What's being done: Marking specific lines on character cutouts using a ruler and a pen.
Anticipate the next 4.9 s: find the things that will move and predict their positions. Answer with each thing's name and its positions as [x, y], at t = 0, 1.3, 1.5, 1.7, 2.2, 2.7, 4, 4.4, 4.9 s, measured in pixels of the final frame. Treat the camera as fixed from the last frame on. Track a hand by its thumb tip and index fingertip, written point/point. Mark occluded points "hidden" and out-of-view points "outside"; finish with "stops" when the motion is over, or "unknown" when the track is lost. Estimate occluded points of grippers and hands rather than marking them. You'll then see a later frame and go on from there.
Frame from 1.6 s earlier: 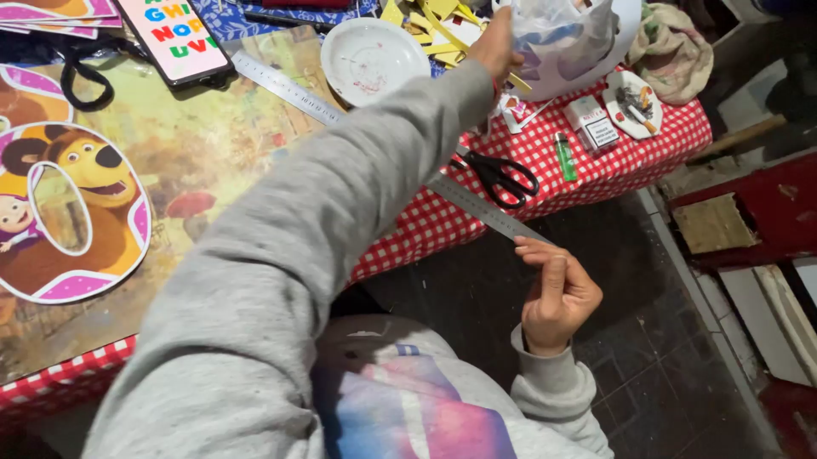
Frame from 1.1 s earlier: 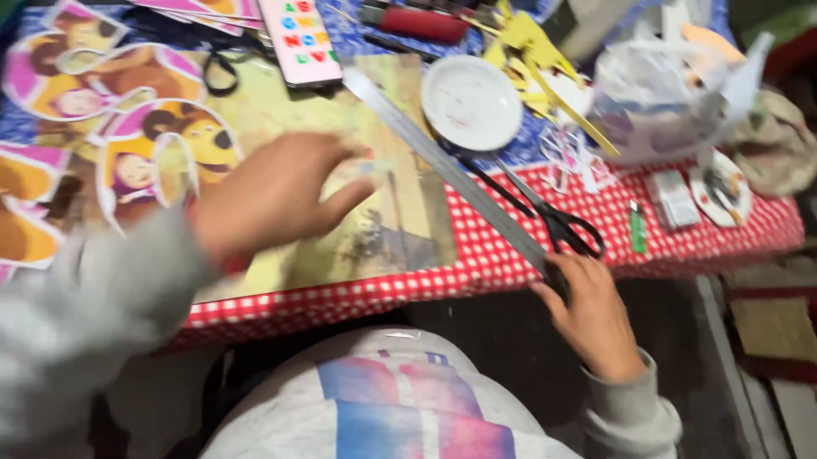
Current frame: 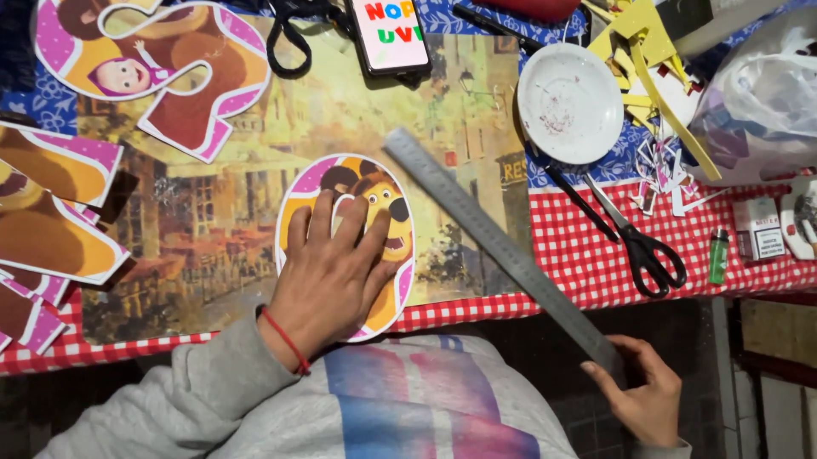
steel ruler: [508, 255] [478, 255] [476, 253] [474, 252] [461, 248] stops
black pencil: [581, 204] [581, 204] [577, 205] [579, 213] [497, 159] [442, 156] [467, 174] [472, 175] [504, 243]
left hand: [394, 267]/[383, 221] [403, 259]/[391, 186] [402, 258]/[389, 186] [400, 260]/[388, 187] [397, 262]/[386, 189] [397, 263]/[386, 191] stops
right hand: [593, 362]/[613, 339] [619, 259]/[625, 246] [591, 224]/[598, 200] [582, 219]/[578, 190] [459, 151]/[480, 142] [408, 144]/[407, 129] [432, 171]/[430, 175] [439, 175]/[435, 179] [466, 258]/[474, 231]

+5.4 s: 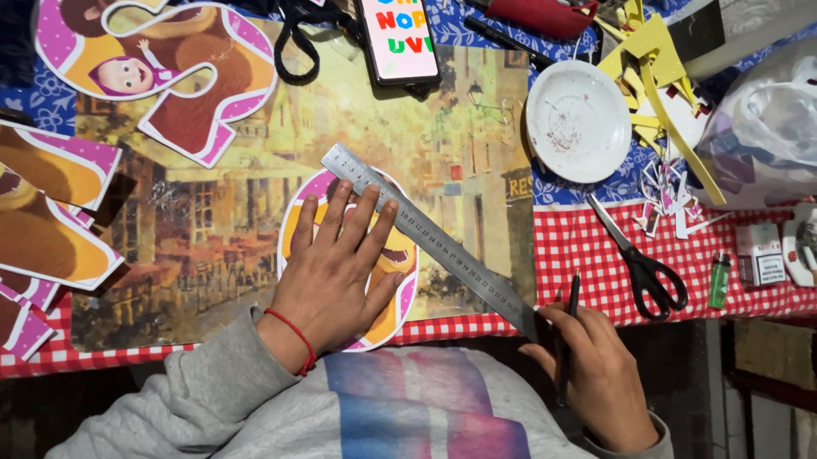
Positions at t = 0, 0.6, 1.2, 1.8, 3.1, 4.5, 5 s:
steel ruler: [463, 268] [467, 262] [433, 264] [440, 271] [448, 276] [453, 281] [468, 266]
letter O cartoon cutout: [349, 258] [349, 258] [301, 264] [301, 260] [299, 265] [303, 268] [303, 273]
black pencil: [568, 340] [580, 336] [559, 346] [561, 353] [416, 174] [545, 330] [610, 349]
left hand: [400, 276]/[391, 203] [403, 281]/[381, 193] [376, 286]/[367, 235] [385, 283]/[378, 229] [385, 287]/[374, 240] [383, 296]/[381, 241] [376, 301]/[331, 225]
right hand: [526, 351]/[546, 307] [553, 348]/[561, 304] [515, 348]/[535, 317] [520, 355]/[531, 324] [377, 185]/[370, 181] [511, 355]/[524, 312] [579, 370]/[589, 333]

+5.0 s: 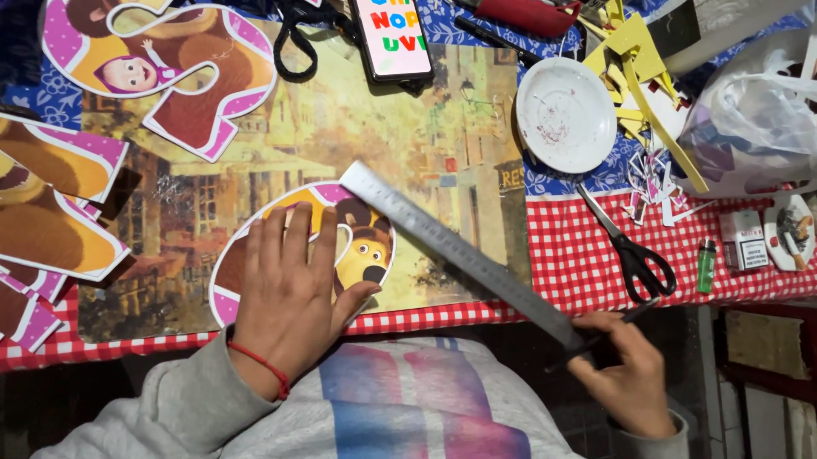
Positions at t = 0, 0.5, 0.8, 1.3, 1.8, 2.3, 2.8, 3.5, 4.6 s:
steel ruler: [463, 258] [448, 259] [433, 261] [439, 257] [445, 262] [468, 268] [457, 269] stops
letter O cartoon cutout: [303, 259] [317, 259] [324, 253] [323, 254] [323, 255] [322, 255] [321, 260] [321, 259] [322, 265]
black pencil: [603, 334] [598, 334] [576, 336] [599, 330] [599, 330] [674, 308] [422, 176] [435, 191] [587, 341]
left hand: [374, 286]/[329, 212] [378, 278]/[379, 245] [388, 274]/[388, 234] [384, 275]/[389, 227] [384, 274]/[390, 228] [383, 274]/[388, 227] [381, 279]/[383, 235] [383, 278]/[383, 234] [384, 288]/[383, 231]
right hand: [573, 356]/[581, 319] [569, 352]/[579, 328] [551, 353]/[561, 330] [566, 338]/[578, 319] [564, 341]/[576, 322] [698, 329]/[642, 306] [379, 187]/[376, 186] [391, 199]/[390, 197] [566, 344]/[568, 308]

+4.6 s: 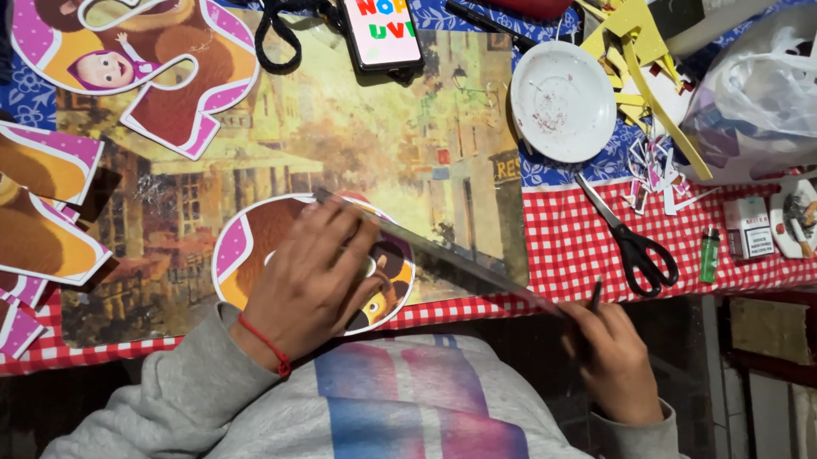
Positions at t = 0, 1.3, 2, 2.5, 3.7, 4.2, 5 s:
steel ruler: [449, 259] [410, 260] [409, 253] [413, 257] [429, 277] stops
letter O cartoon cutout: [313, 264] [323, 251] stops
black pencil: [587, 334] [545, 369] [545, 368] [553, 375] [423, 171] [411, 176] [462, 224]
left hand: [378, 286]/[374, 228] [387, 268]/[373, 199] [392, 263]/[371, 205] stops
right hand: [566, 337]/[568, 300] [497, 361]/[514, 333] [496, 358]/[514, 332] [505, 367]/[520, 333] [387, 182]/[376, 171] [373, 183]/[363, 168] [426, 229]/[420, 221]

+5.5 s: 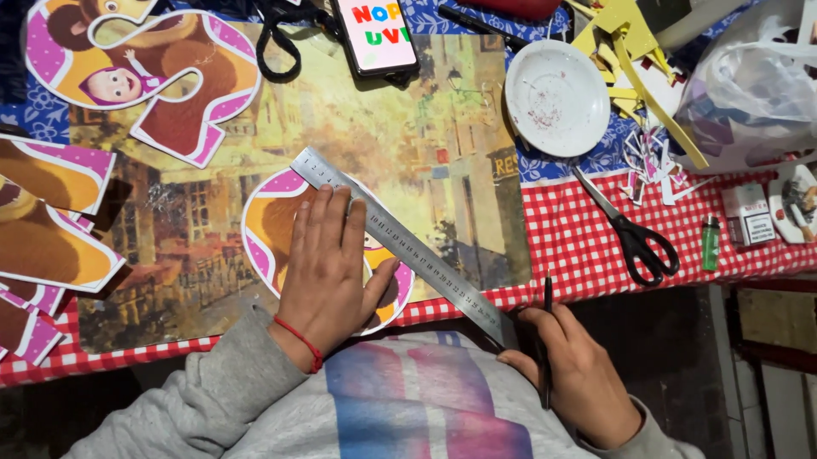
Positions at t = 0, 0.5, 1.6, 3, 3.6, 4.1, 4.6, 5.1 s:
steel ruler: [415, 255] [498, 209] [412, 264] [413, 265] [445, 291] stops
black pencil: [546, 342] [617, 349] [541, 382] [540, 386] [674, 402] [443, 172] [435, 177] [466, 198]
left hand: [394, 262]/[360, 201] [366, 282]/[344, 197] [391, 268]/[382, 216] [391, 264]/[384, 216] [394, 262]/[387, 214] stops
right hand: [502, 356]/[524, 312] [570, 336]/[593, 309] [500, 386]/[511, 359] [497, 389]/[507, 363] [661, 392]/[641, 342] [400, 184]/[396, 172] [393, 182]/[388, 172] [422, 208]/[419, 205]

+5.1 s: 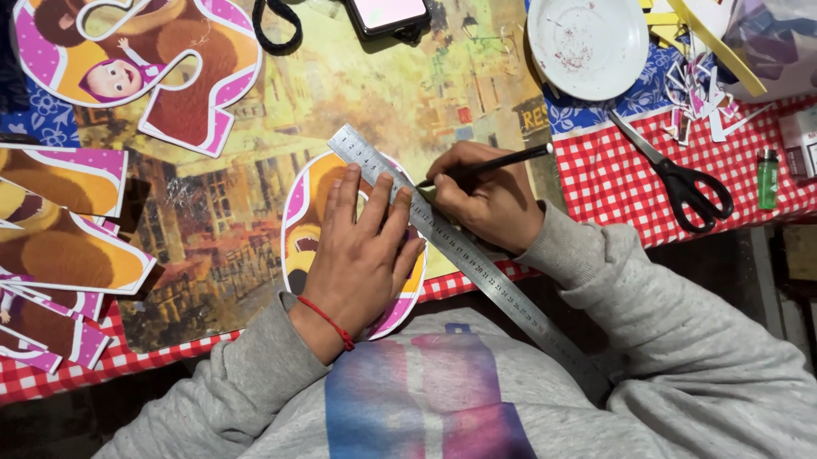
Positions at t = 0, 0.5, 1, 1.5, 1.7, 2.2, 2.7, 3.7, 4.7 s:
steel ruler: [472, 263] [460, 258] [525, 180] [453, 232] [460, 242] [448, 235] [449, 238] [487, 267] [483, 271]
black pencil: [485, 166] [540, 300] [665, 321] [584, 339] [588, 338] [583, 345] [584, 347] [607, 253] [489, 186]
left hand: [419, 241]/[406, 191] [420, 247]/[407, 196] [401, 274]/[390, 210] [425, 256]/[423, 214] [431, 250]/[423, 199] [431, 244]/[424, 201] [430, 244]/[422, 203] stops
right hand: [440, 181]/[436, 178] [497, 319]/[512, 270] [607, 308]/[634, 282] [537, 334]/[553, 302] [542, 336]/[551, 305] [535, 347]/[544, 320] [533, 346]/[545, 320] [561, 231]/[541, 199] [444, 187]/[442, 185]

